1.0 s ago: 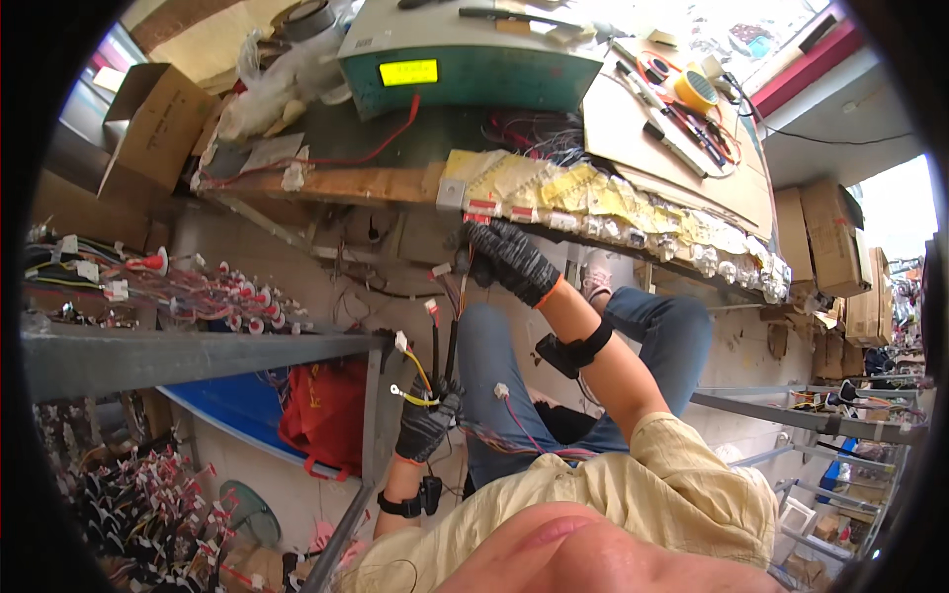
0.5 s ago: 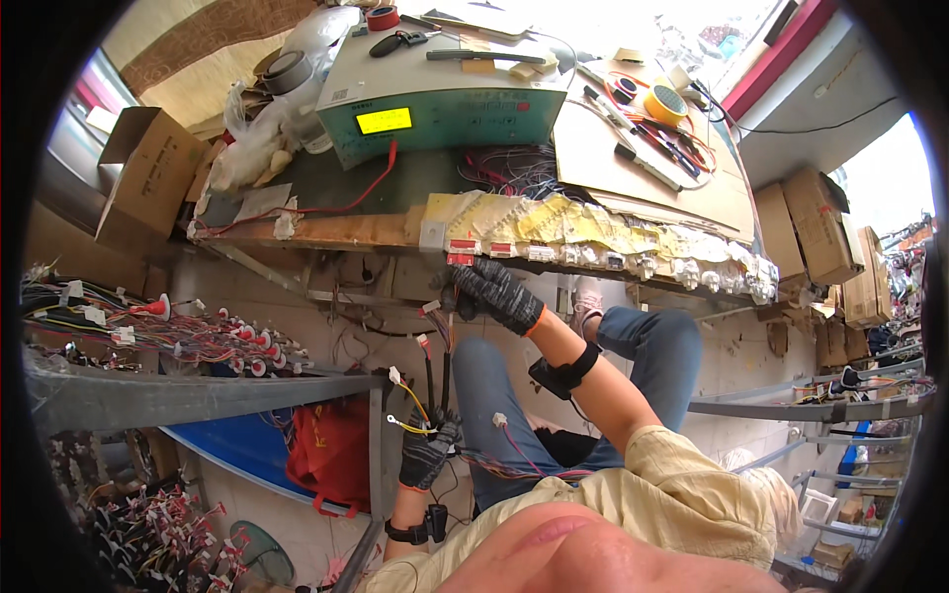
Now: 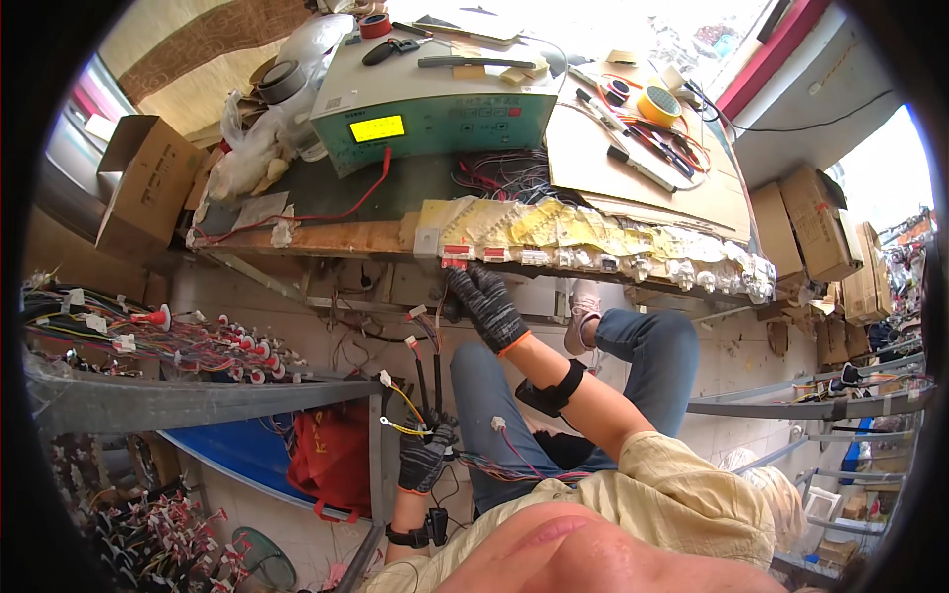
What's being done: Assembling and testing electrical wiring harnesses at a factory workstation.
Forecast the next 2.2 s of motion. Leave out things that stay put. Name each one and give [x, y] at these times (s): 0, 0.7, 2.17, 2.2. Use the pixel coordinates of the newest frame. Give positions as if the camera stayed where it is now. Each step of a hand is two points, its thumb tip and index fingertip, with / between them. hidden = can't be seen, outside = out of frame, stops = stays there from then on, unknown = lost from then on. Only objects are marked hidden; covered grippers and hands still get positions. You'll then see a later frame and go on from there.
multicolored wiring harness: [437, 427] [439, 424] [487, 399] [488, 400]
left hand: [448, 428]/[444, 422] [448, 429]/[442, 421] [483, 392]/[478, 384] [484, 391]/[479, 382]
right hand: [453, 273]/[441, 278] [451, 272]/[445, 282] [504, 310]/[499, 290] [508, 310]/[501, 293]

